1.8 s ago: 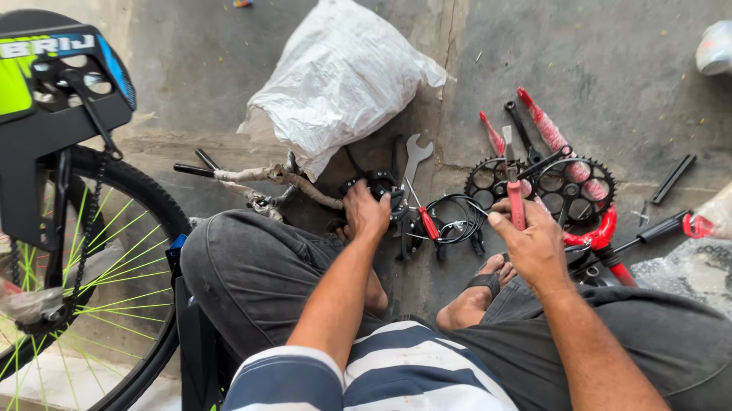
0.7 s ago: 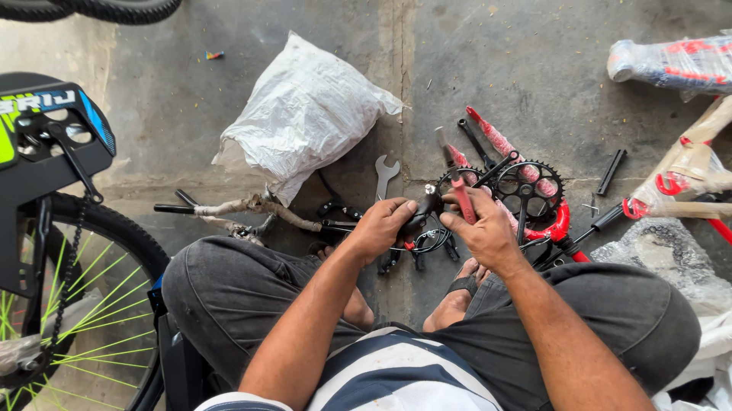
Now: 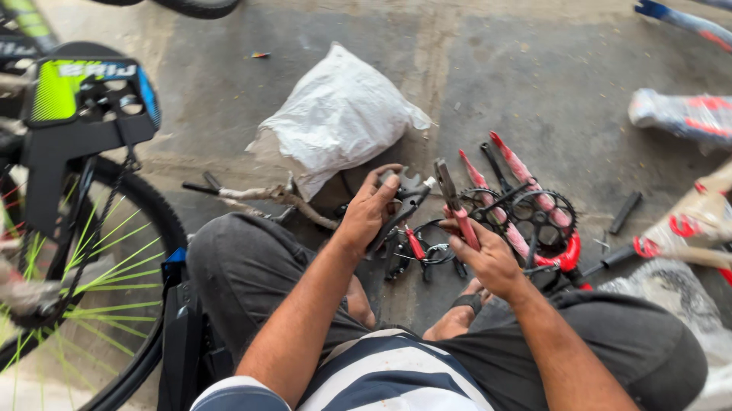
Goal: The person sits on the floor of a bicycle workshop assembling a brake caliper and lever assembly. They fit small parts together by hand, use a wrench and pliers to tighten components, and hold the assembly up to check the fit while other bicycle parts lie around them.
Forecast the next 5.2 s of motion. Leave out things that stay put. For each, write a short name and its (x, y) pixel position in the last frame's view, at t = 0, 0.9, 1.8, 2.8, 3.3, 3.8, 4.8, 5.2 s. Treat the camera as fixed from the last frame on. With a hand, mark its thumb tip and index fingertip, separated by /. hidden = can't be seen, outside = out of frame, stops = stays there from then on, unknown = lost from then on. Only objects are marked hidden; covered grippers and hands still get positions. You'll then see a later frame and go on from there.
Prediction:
red-handled pliers: (455, 209) (438, 228) (430, 235) (469, 219) (514, 198) (488, 199) (467, 241) (439, 227)
black brake caliper: (403, 208) (390, 209) (375, 221) (382, 207) (372, 227) (373, 237) hidden hidden
left hand: (392, 177)/(401, 167) (404, 217)/(394, 178) (375, 183)/(385, 186) (393, 220)/(377, 179) (375, 216)/(362, 178) (430, 260)/(428, 256) (405, 258)/(408, 231) (379, 210)/(376, 186)
right hand: (451, 241)/(444, 223) (434, 258)/(442, 256) (426, 268)/(432, 265) (447, 242)/(448, 239) (490, 231)/(491, 226) (474, 232)/(475, 225) (456, 259)/(475, 252) (428, 230)/(439, 215)

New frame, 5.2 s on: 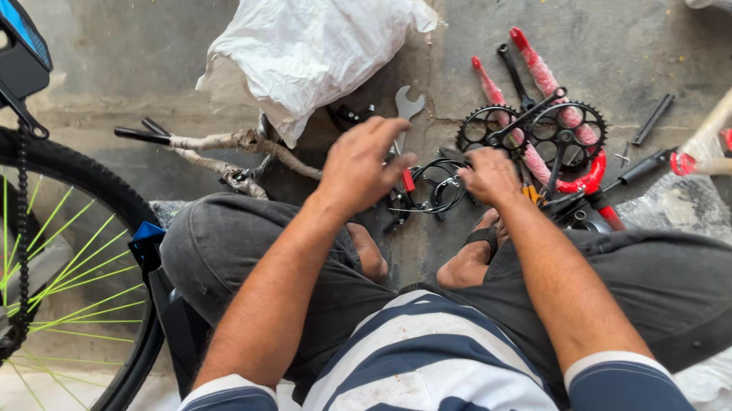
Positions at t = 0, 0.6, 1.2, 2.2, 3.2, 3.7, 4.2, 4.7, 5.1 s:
red-handled pliers: (463, 161) (470, 174) stops
black brake caliper with silver bolt: (447, 188) (447, 188) (447, 188) (438, 189) (444, 193) (454, 187) (454, 200) (454, 203) (444, 185)
coiled black brake cable: (437, 185) (443, 212) (427, 264) (413, 253) stops
left hand: (411, 160)/(405, 129) (419, 172)/(414, 138) (418, 184)/(412, 146) (433, 184)/(428, 164) (444, 198)/(436, 170) (444, 199)/(438, 191) (447, 225)/(445, 206) (448, 229)/(439, 216) (444, 212)/(425, 201)
right hand: (451, 165)/(460, 146) (445, 212)/(449, 200) (404, 258)/(411, 246) (428, 207)/(429, 191) (434, 217)/(434, 198) (459, 202)/(455, 182) (480, 196)/(474, 198) (478, 188)/(473, 212) (465, 187)/(467, 181)

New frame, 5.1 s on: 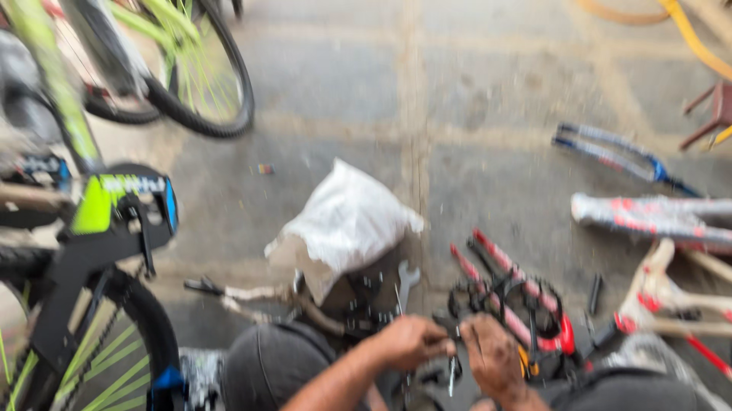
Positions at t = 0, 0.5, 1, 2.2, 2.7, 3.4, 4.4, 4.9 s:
black brake caliper with silver bolt: (448, 346) (450, 334) (453, 340) (445, 318) (440, 300) (432, 298) (413, 309) (416, 328)
left hand: (453, 353)/(436, 347) (452, 348)/(435, 342) (451, 341)/(434, 339) (449, 336)/(449, 308) (435, 304)/(436, 290) (433, 299)/(423, 300) (407, 311)/(410, 312) (407, 315)/(413, 321)
right hand: (465, 329)/(466, 327) (462, 318)/(465, 318) (458, 316)/(461, 321) (455, 329)/(448, 308) (444, 308)/(453, 284) (454, 289)/(432, 294) outside outside

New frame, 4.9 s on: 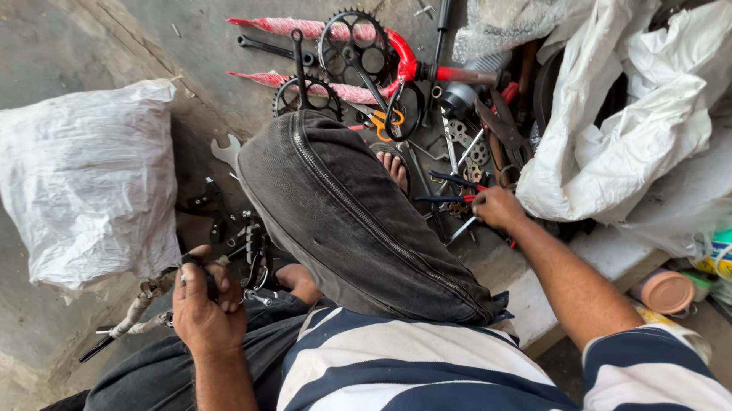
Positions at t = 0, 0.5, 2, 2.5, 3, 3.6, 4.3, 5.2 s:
black brake caliper with silver bolt: (200, 272) (210, 255) (208, 230) (207, 234) (203, 236) (280, 245) (288, 245) (247, 238)
silver socket wrench: (462, 229) (455, 219) (201, 261) (246, 256) (260, 280) (247, 245) (267, 245) (241, 231)
left hand: (181, 267)/(205, 252) (215, 251)/(219, 235) (230, 231)/(194, 218) (229, 236)/(189, 224) (233, 237)/(198, 222) (293, 251)/(279, 238) (290, 247)/(279, 240) (241, 234)/(244, 228)
right hand: (464, 206)/(466, 201) (445, 202)/(461, 203) (244, 221)/(224, 205) (281, 248)/(281, 240) (281, 252)/(288, 258) (295, 227)/(300, 217) (300, 236)/(303, 212) (265, 229)/(250, 215)

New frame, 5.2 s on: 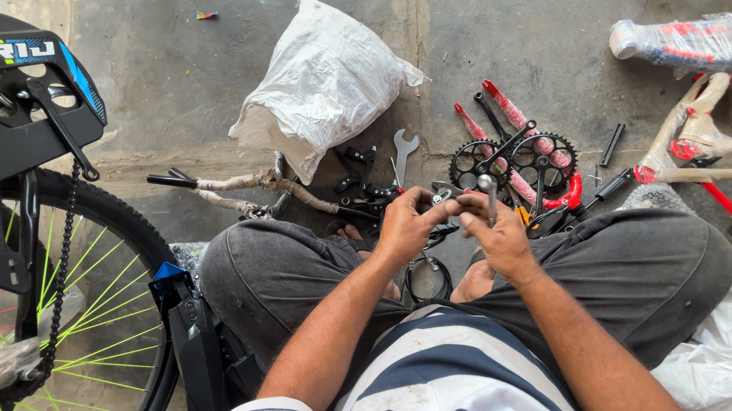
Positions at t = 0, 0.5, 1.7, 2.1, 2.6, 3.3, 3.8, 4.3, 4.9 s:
silver socket wrench: (492, 205) (482, 201) (519, 187) (473, 223) (485, 213) (470, 217) (512, 163) (516, 172) (485, 214)
left hand: (455, 207)/(438, 204) (436, 194)/(450, 200) (438, 192)/(446, 192) (440, 193)/(443, 192) (439, 194)/(442, 192) (434, 188)/(439, 185) (444, 194)/(444, 190) (443, 190)/(445, 186) (435, 183)/(442, 183)
right hand: (463, 218)/(457, 200) (459, 219)/(462, 192) (450, 220)/(466, 213) (443, 214)/(443, 218) (445, 214)/(452, 214) (443, 206)/(445, 214) (456, 215)/(469, 209) (455, 216)/(469, 211) (442, 214)/(444, 212)

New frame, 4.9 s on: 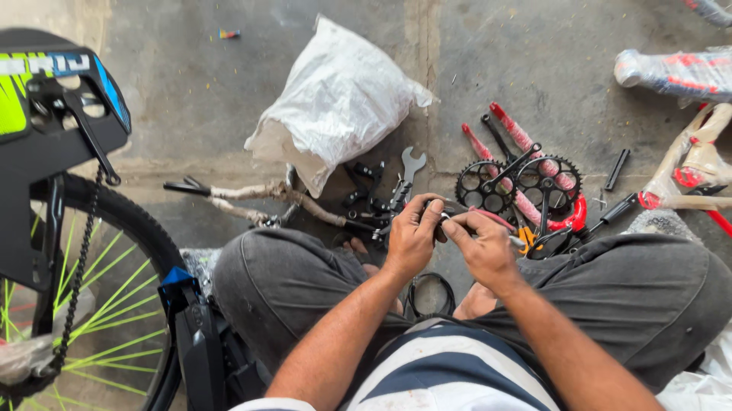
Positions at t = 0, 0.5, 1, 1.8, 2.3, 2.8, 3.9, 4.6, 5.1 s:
black brake caliper with silver bolt: (440, 223) (442, 231) (437, 224) (452, 237) (462, 263) (462, 248) (462, 216) (460, 228) (460, 233)
silver socket wrench: (486, 232) (483, 251) (471, 243) (482, 248) (560, 228) (512, 243) (484, 220) (495, 237) (490, 232)
left hand: (438, 200)/(444, 200) (399, 180)/(418, 186) (435, 199)/(451, 211) (450, 215)/(464, 219) (469, 245)/(475, 259) (467, 229)/(475, 231) (465, 212)/(468, 205) (461, 217)/(468, 208) (459, 220)/(465, 217)
right hand: (443, 230)/(446, 229) (462, 226)/(460, 227) (447, 237)/(449, 232) (472, 232)/(468, 244) (489, 275)/(510, 265) (482, 243)/(484, 234) (468, 223)/(474, 225) (472, 229)/(475, 222) (480, 228)/(476, 215)

